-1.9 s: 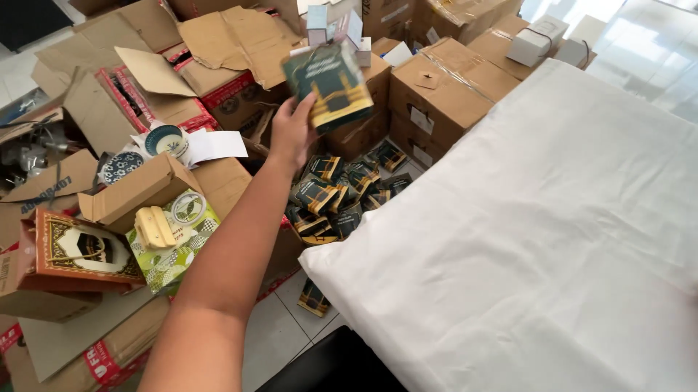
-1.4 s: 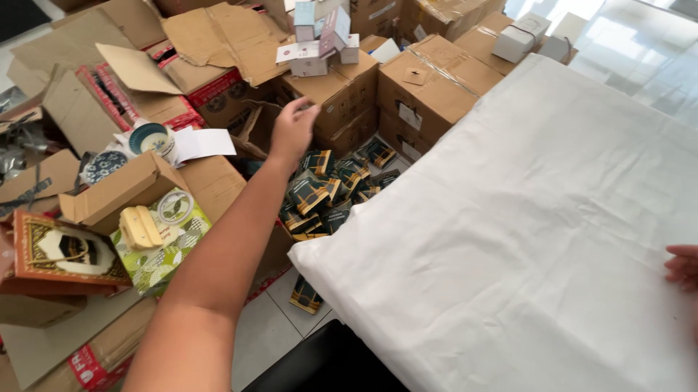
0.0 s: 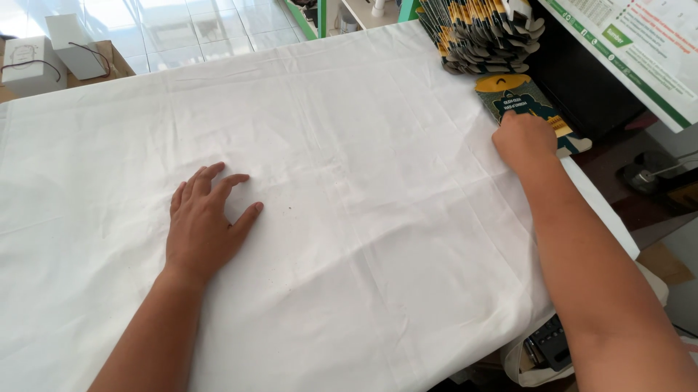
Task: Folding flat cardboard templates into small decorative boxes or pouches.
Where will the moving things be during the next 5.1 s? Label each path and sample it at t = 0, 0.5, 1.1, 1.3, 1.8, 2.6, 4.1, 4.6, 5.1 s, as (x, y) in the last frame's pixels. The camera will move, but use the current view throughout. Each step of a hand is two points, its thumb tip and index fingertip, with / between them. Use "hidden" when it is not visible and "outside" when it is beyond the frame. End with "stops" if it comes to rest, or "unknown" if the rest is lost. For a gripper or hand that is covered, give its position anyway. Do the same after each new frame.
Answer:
green and gold cardboard pouch with cord: (528, 109) (516, 79) (210, 187) (214, 192) (216, 201) (203, 155) (192, 188) (188, 199) (202, 202)
left hand: (257, 205)/(245, 181) (251, 198)/(241, 176) (178, 166)/(186, 174) (184, 173)/(188, 176) (162, 168)/(168, 162) (201, 181)/(176, 162) (249, 204)/(185, 154) (196, 191)/(200, 173) (187, 199)/(196, 183)
right hand: (506, 130)/(517, 130) (534, 84)/(549, 104) (246, 155)/(245, 166) (249, 168)/(248, 177) (244, 185)/(241, 167) (267, 173)/(254, 139) (227, 184)/(217, 157) (234, 186)/(221, 163) (265, 188)/(265, 167)

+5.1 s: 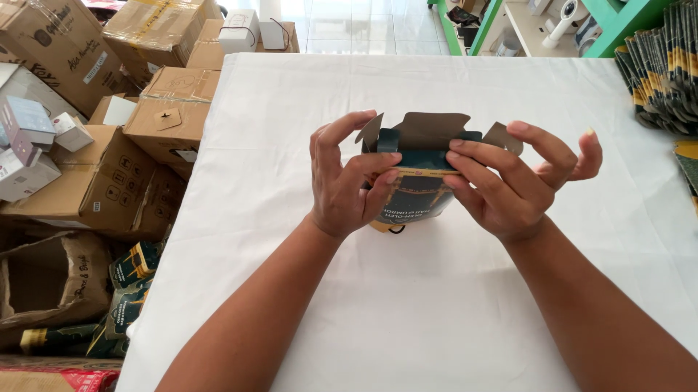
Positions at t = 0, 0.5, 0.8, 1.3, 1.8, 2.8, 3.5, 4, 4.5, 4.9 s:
green and gold cardboard pouch with cord: (418, 174) (418, 171) (419, 171) (428, 158) (425, 159) (429, 154) (413, 154) (429, 139) (424, 146) (422, 147)
left hand: (387, 168)/(393, 157) (388, 161)/(396, 153) (385, 160)/(394, 151) (439, 196)/(436, 156) (421, 200)/(425, 164) (413, 200)/(417, 175) (377, 160)/(363, 101) (434, 193)/(436, 176) (433, 197)/(437, 175) (432, 199)/(424, 170)
right hand: (454, 180)/(452, 162) (451, 173)/(444, 157) (450, 176)/(452, 160) (457, 178)/(447, 177) (432, 194)/(446, 159) (431, 188)/(422, 174) (419, 208)/(449, 178) (444, 164)/(437, 156) (440, 177)/(442, 173) (439, 179)/(448, 168)

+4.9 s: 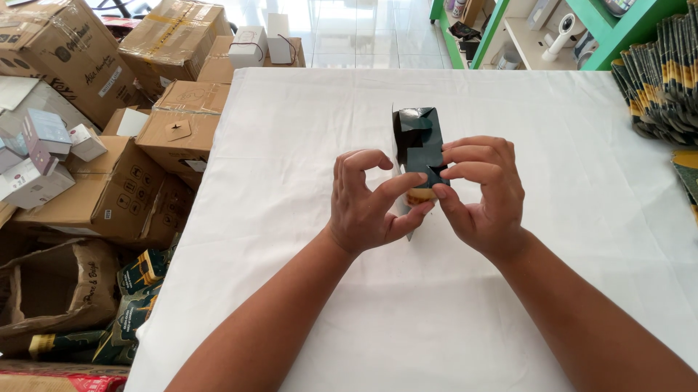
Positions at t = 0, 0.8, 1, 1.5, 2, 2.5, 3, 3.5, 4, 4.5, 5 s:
left hand: (430, 205)/(422, 177) (422, 201)/(413, 178) (421, 189)/(396, 159) (398, 176)/(398, 171) (406, 182)/(402, 174) (405, 182)/(402, 176) (422, 192)/(409, 169) (380, 166)/(392, 143) (420, 170)/(419, 163) (422, 173)/(426, 170) (416, 170)/(417, 166)
right hand: (436, 186)/(444, 176) (437, 201)/(429, 185) (422, 230)/(409, 171) (422, 166)/(434, 149) (432, 164)/(429, 165) (433, 168)/(430, 178) (431, 167)/(430, 181) (462, 153)/(442, 129) (441, 171)/(433, 129) (442, 163)/(440, 145) (429, 186)/(441, 138)

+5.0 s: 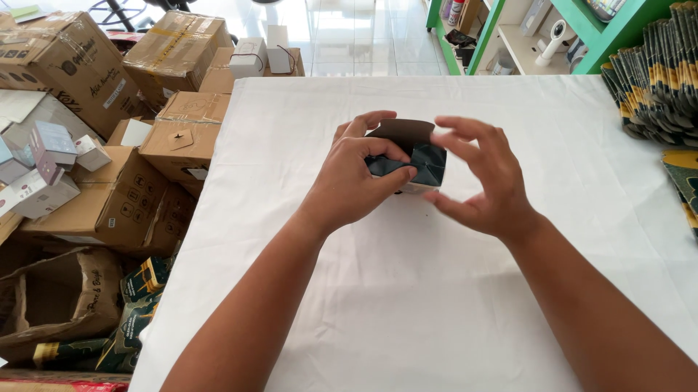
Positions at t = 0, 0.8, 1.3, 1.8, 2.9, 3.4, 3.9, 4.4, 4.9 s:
green and gold cardboard pouch with cord: (412, 159) (404, 161) (398, 164) (404, 178) (410, 186) (407, 187) (406, 167) (410, 158) (406, 157)
left hand: (409, 172)/(410, 169) (392, 160)/(383, 126) (379, 158)/(364, 120) (427, 227)/(397, 159) (408, 223)/(398, 187) (407, 224)/(396, 189) (419, 211)/(398, 180) (397, 177)/(380, 137) (395, 181)/(380, 138)
right hand: (422, 188)/(432, 141) (443, 164)/(452, 133) (432, 168)/(454, 117) (427, 186)/(425, 122) (420, 179)/(423, 159) (425, 169)/(427, 158) (406, 194)/(424, 133) (418, 182)/(449, 133) (419, 183)/(440, 143)

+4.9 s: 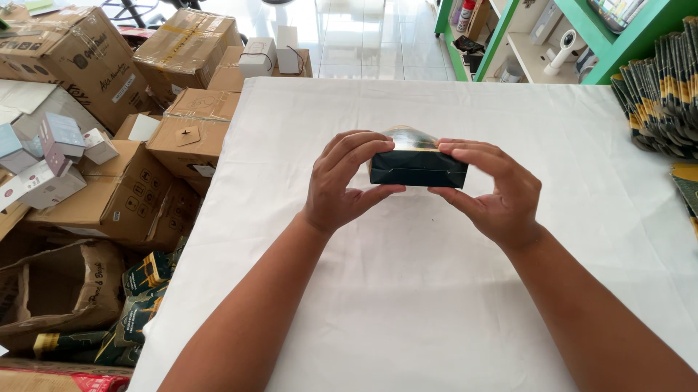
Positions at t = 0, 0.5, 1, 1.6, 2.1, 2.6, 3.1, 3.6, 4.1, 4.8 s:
green and gold cardboard pouch with cord: (418, 161) (420, 163) (440, 119) (435, 174) (433, 174) (428, 178) (413, 185) (418, 186) (418, 186) (420, 178)
left hand: (405, 185)/(393, 142) (407, 179)/(398, 143) (389, 168)/(379, 141) (435, 225)/(404, 142) (423, 216)/(398, 158) (427, 221)/(393, 163) (414, 189)/(412, 161) (403, 184)/(399, 169) (409, 190)/(395, 176) (396, 166)/(380, 152)
right hand: (430, 188)/(453, 149) (435, 181)/(449, 150) (444, 166)/(435, 162) (485, 215)/(470, 149) (514, 138)/(507, 121) (465, 155)/(454, 140) (444, 175)/(439, 154) (447, 184)/(444, 158) (432, 190)/(433, 174) (430, 217)/(470, 146)

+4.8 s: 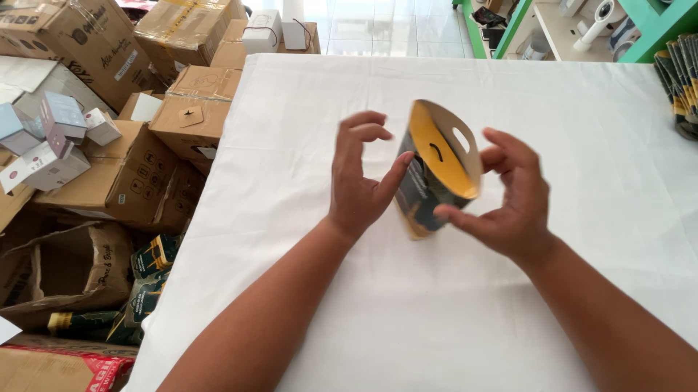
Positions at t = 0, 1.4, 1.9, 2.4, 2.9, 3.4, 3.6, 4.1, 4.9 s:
green and gold cardboard pouch with cord: (434, 170) (450, 173) (446, 173) (448, 176) (452, 178) (452, 172) (450, 170) (449, 177) (435, 186)
left hand: (407, 155)/(389, 140) (438, 174)/(428, 153) (430, 165)/(428, 154) (436, 170)/(431, 166) (431, 165)/(434, 169) (411, 153)/(436, 161) (405, 150)/(431, 161) (459, 202)/(444, 142) (451, 199)/(442, 167)
right hand: (443, 213)/(493, 134) (472, 167)/(477, 156) (487, 162)/(460, 154) (479, 166)/(461, 162) (460, 164)/(466, 163) (504, 149)/(464, 154) (492, 150)/(459, 153) (499, 142)/(461, 152) (466, 167)/(469, 172)

